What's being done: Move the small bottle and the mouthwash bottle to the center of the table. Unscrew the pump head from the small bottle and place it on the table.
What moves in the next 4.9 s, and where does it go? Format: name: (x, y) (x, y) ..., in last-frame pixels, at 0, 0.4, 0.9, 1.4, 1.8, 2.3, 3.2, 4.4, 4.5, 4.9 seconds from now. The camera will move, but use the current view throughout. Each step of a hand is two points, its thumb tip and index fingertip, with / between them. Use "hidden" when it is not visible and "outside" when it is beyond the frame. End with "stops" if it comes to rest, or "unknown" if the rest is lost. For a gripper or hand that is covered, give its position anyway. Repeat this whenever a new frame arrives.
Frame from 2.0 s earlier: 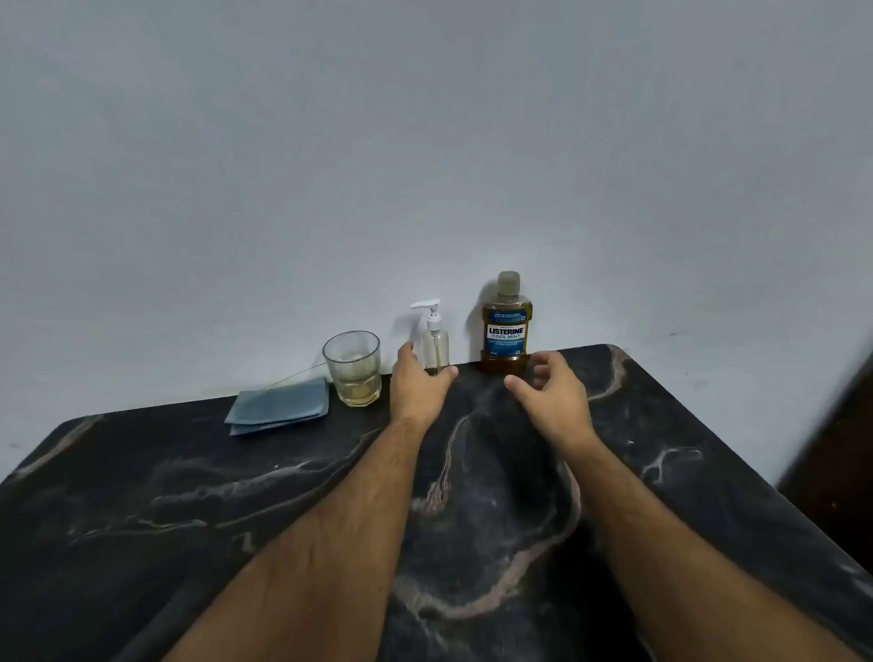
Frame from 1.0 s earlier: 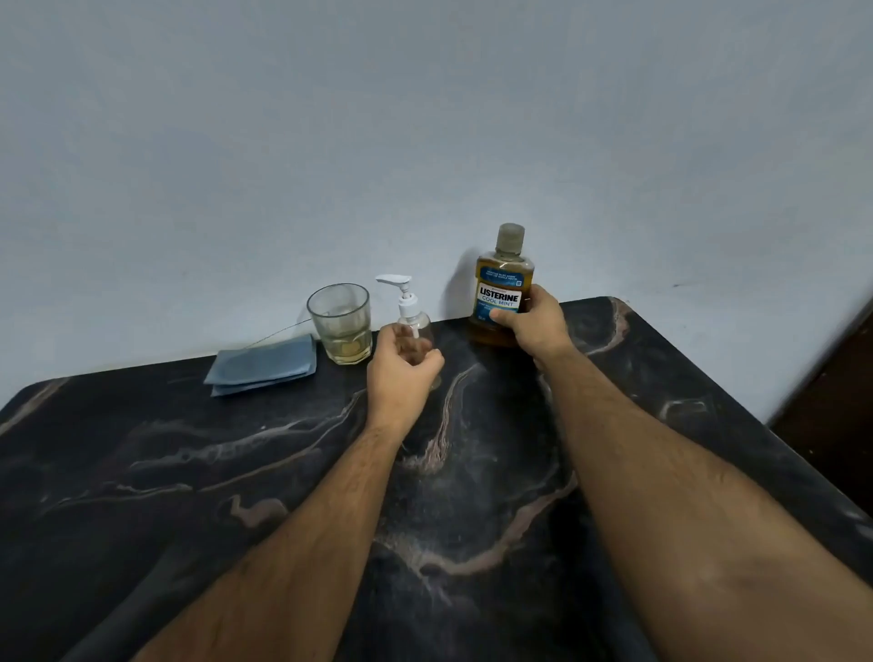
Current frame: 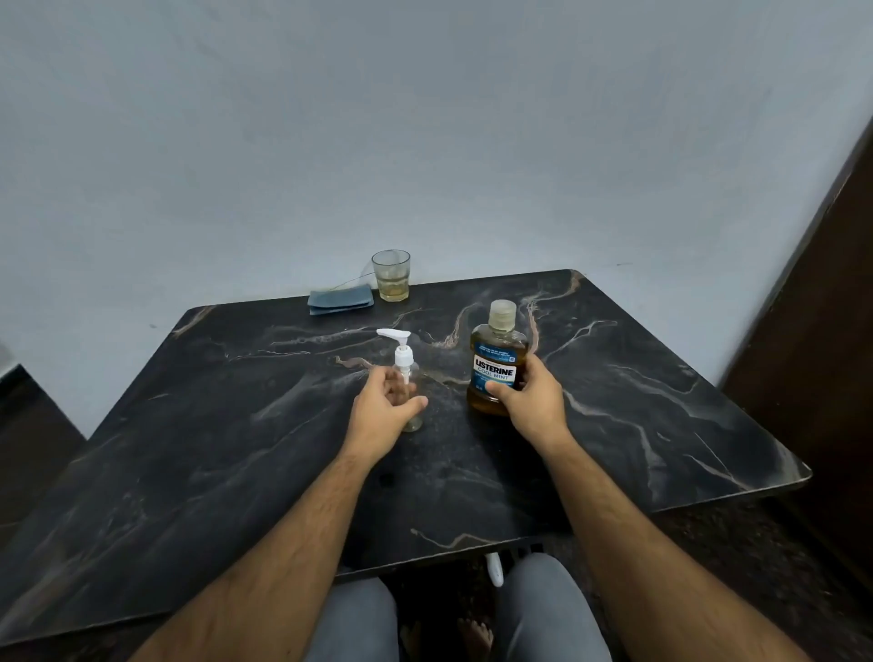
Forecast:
white pump head with tube: (402, 348) (398, 351) (395, 350) (392, 350) (394, 353) (391, 354) (372, 317) (341, 417) (341, 418) (338, 428)
left hand: (426, 399)/(406, 378) (428, 408)/(400, 374) (396, 369)/(398, 343) (404, 366)/(412, 351) (426, 363)/(401, 354) (389, 367)/(395, 347) (385, 321)/(378, 307) (365, 409)/(343, 413) (368, 412)/(343, 416) (372, 396)/(363, 382)
right hand: (486, 386)/(501, 360) (487, 388)/(519, 358) (404, 419)/(422, 377) (394, 403)/(403, 373) (394, 405)/(403, 373) (391, 403)/(405, 378) stops

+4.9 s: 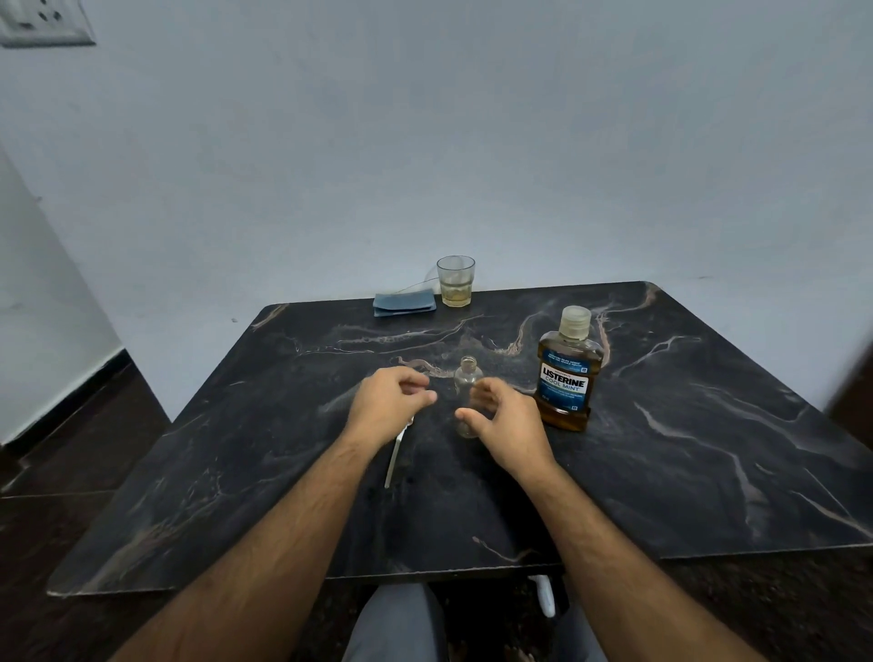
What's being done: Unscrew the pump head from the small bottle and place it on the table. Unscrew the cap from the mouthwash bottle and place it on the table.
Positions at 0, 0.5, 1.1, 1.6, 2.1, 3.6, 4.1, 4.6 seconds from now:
Listerine mouthwash bottle: (566, 378) (566, 378) (565, 378) (565, 393) (566, 395) (569, 402) (562, 401) (625, 393)
translucent mouthwash cap: (576, 321) (576, 321) (575, 322) (577, 329) (576, 330) (574, 334) (571, 318) (552, 351)
left hand: (436, 396)/(427, 382) (466, 401)/(460, 372) (481, 357)/(480, 344) (586, 339)/(568, 300) (594, 336)/(577, 316) (618, 340)/(570, 309) (585, 324)/(576, 301) (570, 358)/(542, 335)
right hand: (457, 411)/(474, 381) (475, 421)/(484, 386) (553, 383)/(583, 347) (557, 402)/(559, 369) (552, 400)/(563, 374) (553, 408)/(565, 393) (551, 411)/(565, 390) (615, 402)/(631, 381)

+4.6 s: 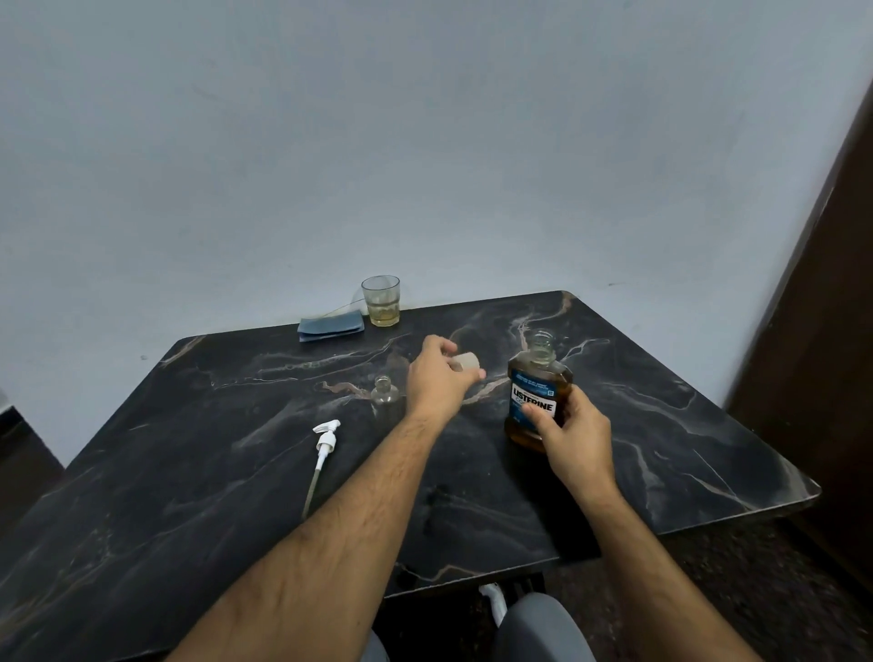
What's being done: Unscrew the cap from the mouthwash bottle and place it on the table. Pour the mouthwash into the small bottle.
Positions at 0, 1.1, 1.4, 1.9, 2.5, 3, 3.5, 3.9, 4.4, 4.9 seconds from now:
Listerine mouthwash bottle: (536, 397) (542, 397) (514, 402) (471, 403) (473, 386) stops
translucent mouthwash cap: (465, 363) (473, 402) stops
left hand: (483, 369)/(456, 348) (456, 412)/(454, 404) (405, 417)/(371, 409) (408, 415)/(381, 384) (405, 416)/(387, 370) (403, 420)/(387, 372) (403, 425)/(387, 377) stops
right hand: (526, 407)/(539, 386) (524, 401)/(544, 380) (497, 401)/(511, 379) (458, 417)/(462, 389) (465, 404)/(469, 374) (472, 398)/(475, 372) stops

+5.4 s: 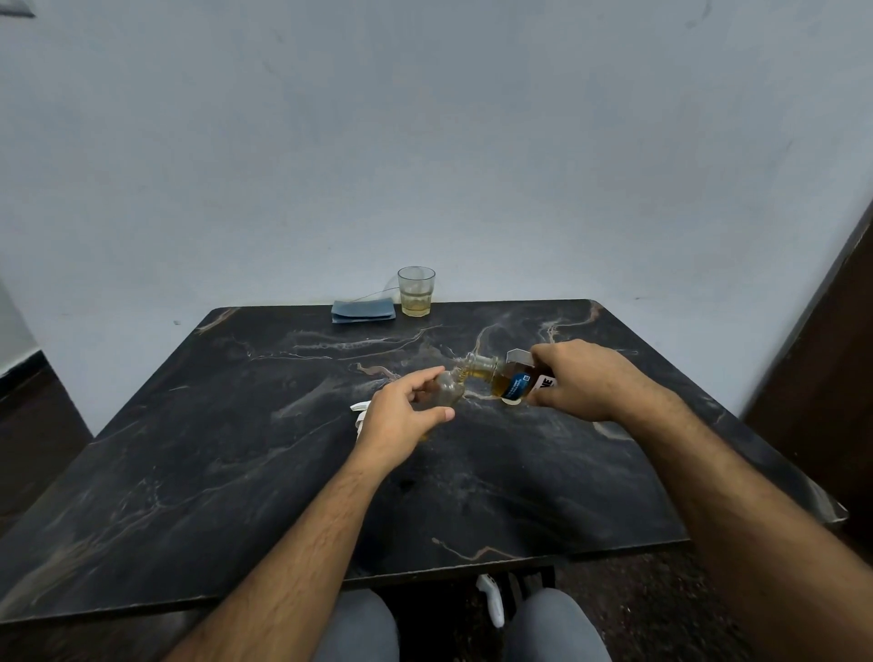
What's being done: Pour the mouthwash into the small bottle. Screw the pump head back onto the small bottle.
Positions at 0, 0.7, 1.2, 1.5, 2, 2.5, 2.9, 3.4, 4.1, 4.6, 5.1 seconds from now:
white pump head with tube: (360, 415) (360, 415) (360, 415) (360, 415) (360, 415) (360, 415) (360, 415) (360, 415) (360, 415) (363, 417) (395, 318)
Listerine mouthwash bottle: (524, 379) (523, 380) (523, 379) (522, 380) (526, 385) (576, 389) (606, 391) stops
left hand: (452, 412)/(442, 365) (451, 413)/(442, 366) (453, 415)/(443, 366) (454, 415)/(444, 367) (458, 409)/(447, 362) (455, 406)/(437, 367) (462, 412)/(445, 375) (465, 411)/(445, 375) (447, 417)/(433, 371) (380, 410)/(350, 431) (402, 321)/(394, 318)
right hand: (524, 389)/(527, 371) (525, 390)/(526, 370) (526, 389)/(526, 368) (526, 390)/(526, 367) (519, 401)/(527, 381) (560, 381)/(579, 360) (594, 379)/(616, 367) (596, 383)/(648, 370) (479, 412)/(487, 394) (435, 415)/(450, 392) (437, 419)/(448, 396)

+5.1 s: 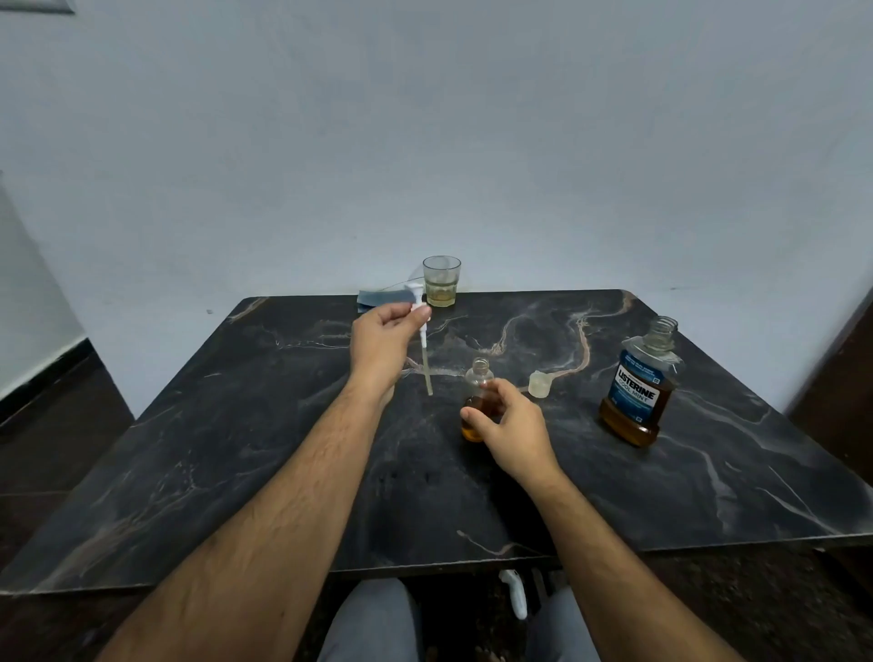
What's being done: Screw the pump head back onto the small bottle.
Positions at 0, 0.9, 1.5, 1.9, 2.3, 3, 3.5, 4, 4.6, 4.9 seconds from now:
white pump head with tube: (420, 308) (480, 335) (485, 349) stops
left hand: (427, 311)/(419, 308) (487, 354)/(484, 338) (491, 362)/(499, 358) (495, 362)/(481, 356) (505, 360)/(500, 348) (504, 358)/(477, 349) (491, 360)/(495, 364) (491, 362)/(485, 359) (496, 360)/(483, 361) (493, 365)/(487, 368)

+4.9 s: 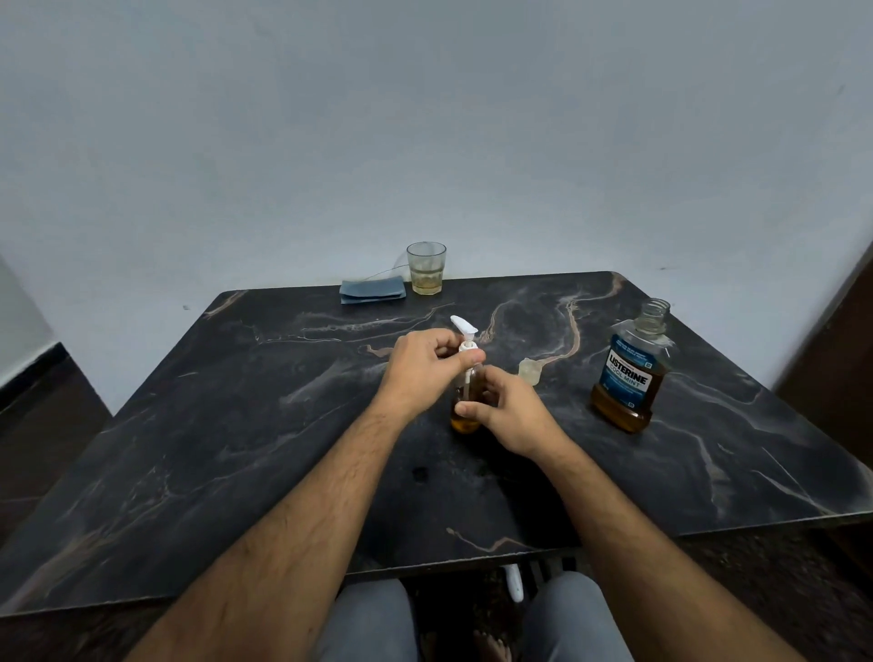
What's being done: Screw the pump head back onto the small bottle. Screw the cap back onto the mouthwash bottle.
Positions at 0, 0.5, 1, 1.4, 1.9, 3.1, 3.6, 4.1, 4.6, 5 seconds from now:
small clear plastic bottle: (467, 394) (432, 396) (427, 396) (435, 393) stops
white pump head with tube: (467, 337) (431, 339) stops
Listerine mouthwash bottle: (632, 371) (632, 371) (632, 371) (632, 371) (632, 371) (578, 376) stops
translucent mouthwash cap: (529, 371) (529, 371) (529, 370) (527, 369) (582, 328) (659, 299) (602, 301) (600, 311) (591, 317) (591, 316)
left hand: (481, 354)/(474, 357) (446, 362)/(439, 346) (436, 360)/(423, 341) (425, 367)/(404, 342) (497, 382)/(493, 363) (585, 377)/(572, 338) (590, 378)/(579, 345) (591, 378)/(574, 343) (589, 378)/(573, 345) (587, 375)/(567, 340)
right hand: (454, 411)/(462, 387) (428, 415)/(436, 373) (529, 368)/(549, 353) (524, 365)/(536, 367) (572, 328)/(588, 319) (639, 313)/(644, 284) (606, 290)/(573, 276) (561, 310)/(611, 312) (576, 316)/(587, 308) (559, 311)/(591, 316)

